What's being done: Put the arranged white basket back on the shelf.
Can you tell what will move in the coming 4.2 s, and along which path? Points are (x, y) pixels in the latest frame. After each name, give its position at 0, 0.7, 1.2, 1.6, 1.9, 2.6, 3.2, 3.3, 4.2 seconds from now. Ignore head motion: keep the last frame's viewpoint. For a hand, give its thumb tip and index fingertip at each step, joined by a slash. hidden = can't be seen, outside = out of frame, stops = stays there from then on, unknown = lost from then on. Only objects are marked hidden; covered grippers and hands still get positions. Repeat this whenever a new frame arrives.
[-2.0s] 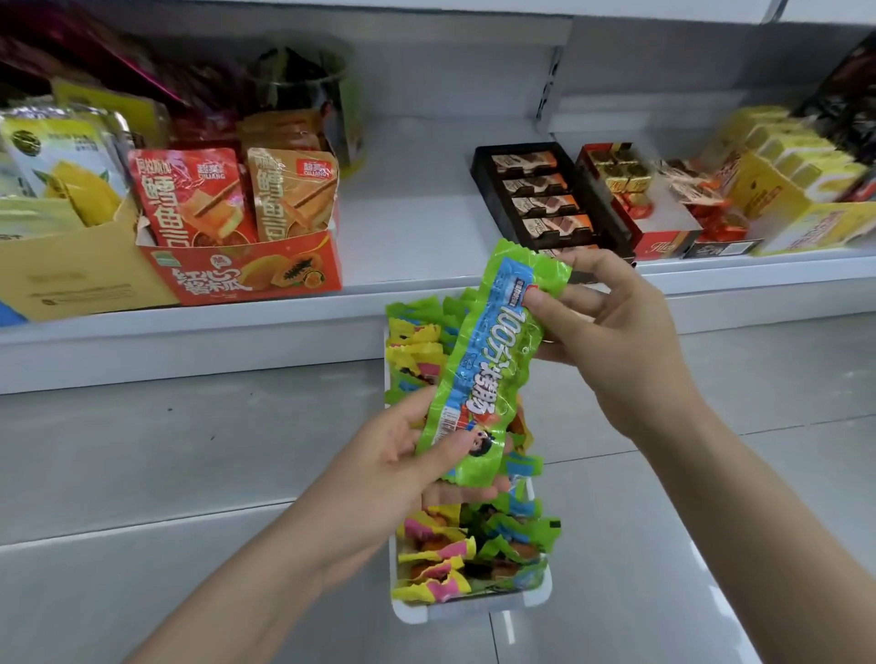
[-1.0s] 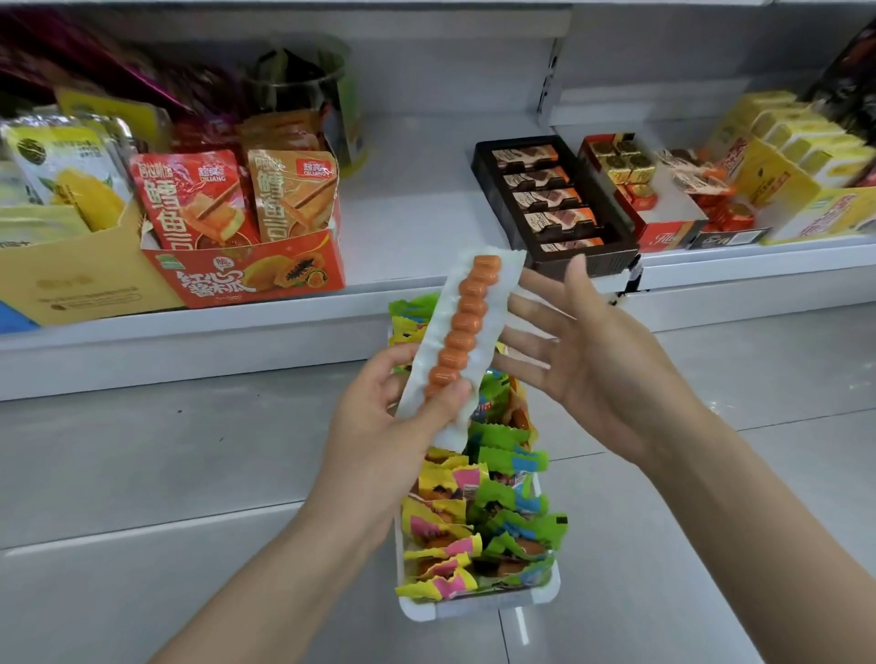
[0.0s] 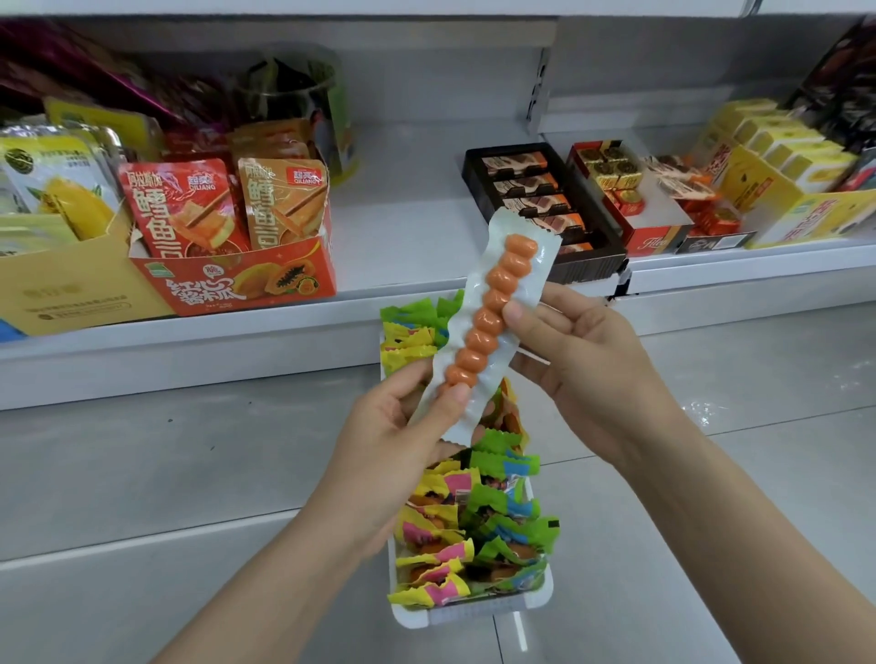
green sausage snack packet: (489, 322) (658, 297) (540, 380) (520, 398) (487, 432) (490, 441) hidden hidden hidden
green sausage snack packet: hidden hidden hidden hidden hidden (477, 404) (476, 329) (520, 297) (498, 325)
left hand: (472, 392)/(478, 358) (495, 444)/(477, 407) (490, 502)/(490, 463) (494, 499)/(493, 466) (486, 493)/(487, 462) (466, 394)/(465, 396) (461, 248)/(462, 255) (456, 261)/(469, 271) (466, 386)/(461, 340)
right hand: (511, 311)/(498, 289) (713, 249)/(686, 222) (565, 348)/(540, 321) (533, 371)/(502, 347) (488, 435)/(483, 403) (504, 414)/(499, 413) (491, 351)/(498, 364) (525, 319)/(526, 335) (514, 283)/(512, 263)

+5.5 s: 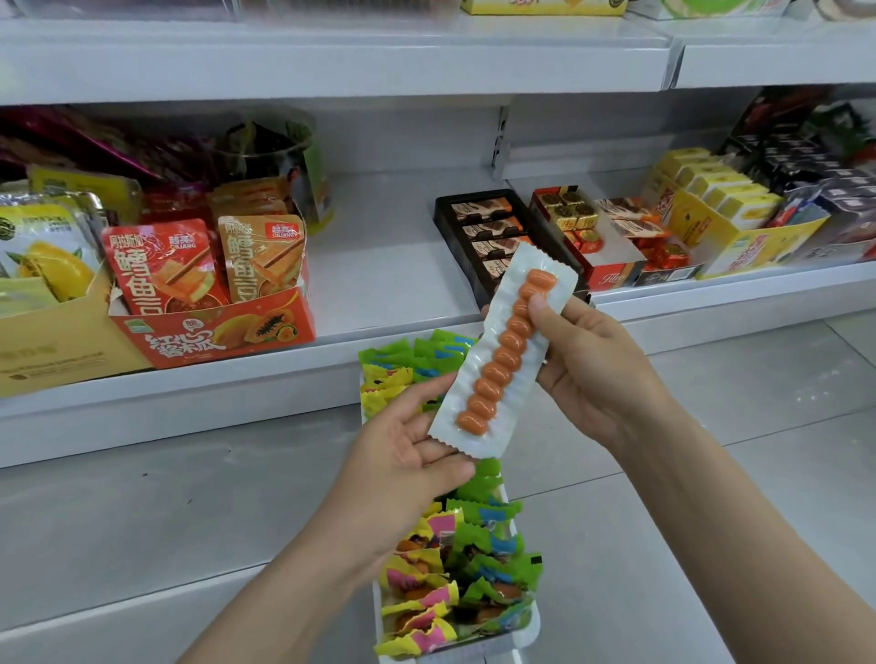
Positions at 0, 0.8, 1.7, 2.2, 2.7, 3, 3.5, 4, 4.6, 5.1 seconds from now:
green sausage snack packet: (504, 350) (520, 348) (465, 435) (453, 453) hidden hidden hidden hidden hidden hidden
green sausage snack packet: hidden hidden hidden hidden (443, 417) (445, 422) (446, 396) (532, 326) (510, 350) (494, 351)
left hand: (471, 472)/(465, 382) (415, 383)/(442, 348) (476, 507)/(478, 473) (455, 500)/(464, 482) (454, 494)/(459, 476) (455, 495)/(461, 473) (455, 484)/(459, 463) (451, 452)/(449, 440) (430, 385)/(463, 396) (436, 423)/(421, 422)
right hand: (530, 301)/(503, 299) (572, 282)/(543, 293) (467, 419)/(440, 382) (445, 450)/(440, 434) (457, 413)/(453, 402) (440, 441)/(450, 417) (457, 354)/(469, 358) (582, 239)/(594, 249) (564, 268)/(572, 280) (561, 267)/(569, 282)

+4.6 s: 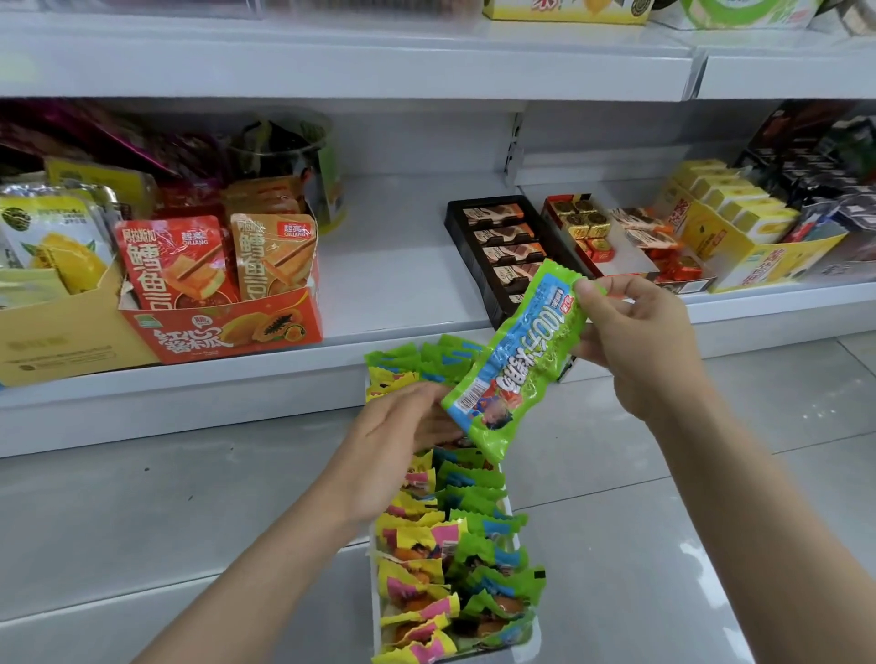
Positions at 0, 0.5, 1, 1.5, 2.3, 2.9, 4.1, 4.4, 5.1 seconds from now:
green sausage snack packet: (520, 359) (504, 359) (478, 340) (503, 342) (486, 330) (563, 316) (447, 445) hidden hidden
green sausage snack packet: hidden hidden hidden hidden hidden hidden hidden (452, 421) (493, 373)
left hand: (438, 391)/(471, 403) (442, 430)/(427, 428) (434, 403)/(404, 404) (403, 387)/(414, 371) (440, 396)/(436, 363) (448, 429)/(447, 374) (457, 495)/(465, 473) (458, 493)/(463, 475) (452, 476)/(462, 475)
right hand: (577, 277)/(585, 290) (574, 276)/(582, 292) (550, 275)/(513, 294) (572, 282)/(544, 282) (558, 276)/(525, 284) (639, 266)/(631, 225) (457, 432)/(439, 429) (461, 408)/(454, 388) (516, 328)/(537, 330)

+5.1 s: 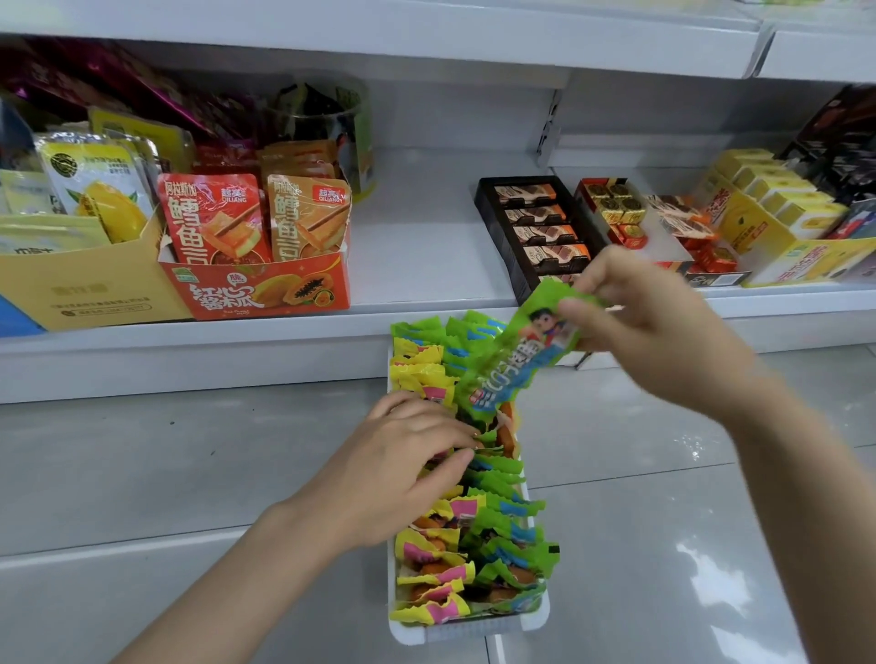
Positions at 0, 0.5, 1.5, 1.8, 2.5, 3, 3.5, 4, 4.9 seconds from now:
green sausage snack packet: (524, 348) (559, 330) (502, 327) (509, 329) (529, 333) (518, 325) (613, 267) (539, 334) (475, 407)
left hand: (476, 446)/(482, 447) (495, 390)/(495, 381) (445, 371)/(426, 372) (447, 388)/(443, 399) (482, 422)/(461, 356) (467, 380)/(471, 342) (447, 408)/(460, 359) (481, 451)/(476, 427) (472, 457)/(475, 426)
right hand: (551, 303)/(573, 306) (647, 252)/(645, 257) (576, 286)/(584, 281) (580, 285)/(534, 295) (586, 282)/(561, 292) (595, 272)/(547, 296) (690, 211)/(668, 213) (588, 287)/(577, 266) (481, 392)/(485, 389)

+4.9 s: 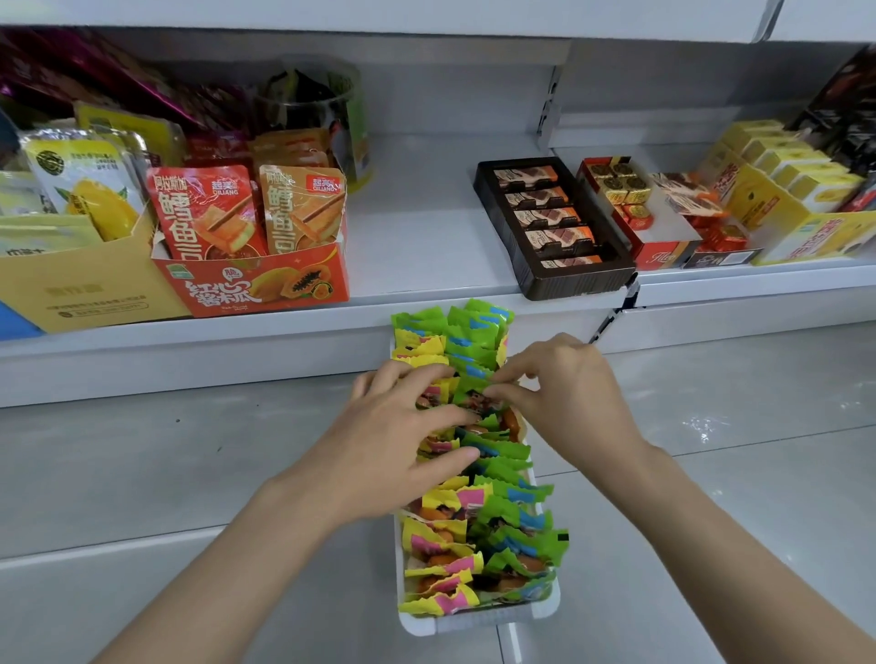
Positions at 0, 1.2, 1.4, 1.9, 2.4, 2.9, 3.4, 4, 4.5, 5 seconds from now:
green sausage snack packet: hidden (516, 332) (565, 291) (556, 295) (517, 288) (509, 311) (521, 315) (517, 310) (516, 337) (580, 274)
left hand: (477, 447)/(480, 416) (487, 431)/(477, 412) (474, 373)/(462, 364) (478, 370)/(472, 349) (418, 307)/(480, 318) (475, 385)/(457, 332) (484, 399)/(471, 318) (482, 384)/(477, 339) (409, 348)/(451, 340) (492, 406)/(484, 372)
right hand: (485, 381)/(489, 379) (560, 293)/(582, 310) (619, 226)/(647, 238) (638, 224)/(653, 239) (606, 228)/(611, 237) (575, 251)/(544, 249) (585, 268)/(558, 263) (582, 261)/(554, 254) (578, 276)/(546, 295) (640, 226)/(627, 218)

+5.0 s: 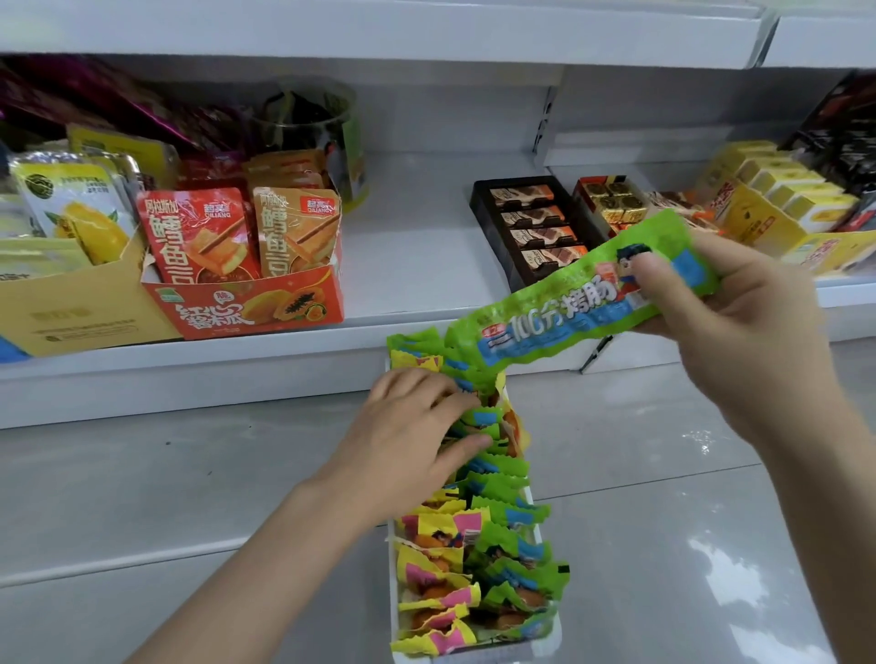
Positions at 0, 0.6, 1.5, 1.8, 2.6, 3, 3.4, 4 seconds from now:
green sausage snack packet: (578, 301) (473, 402) hidden hidden hidden hidden hidden hidden
green sausage snack packet: hidden hidden (468, 378) (464, 387) (579, 327) (506, 355) (491, 355) (518, 372)
left hand: (489, 432)/(481, 395) (477, 464)/(481, 431) (475, 466)/(486, 432) (476, 464)/(486, 433) (473, 434)/(463, 380) (459, 448)/(455, 394) (436, 427)/(438, 386) (448, 412)/(427, 351)
right hand: (638, 253)/(624, 246) (467, 384)/(453, 368) (462, 385)/(470, 362) (460, 383)/(477, 371) (665, 243)/(686, 263) (587, 282)/(596, 297) (578, 301)/(578, 306) (589, 299)/(554, 308)

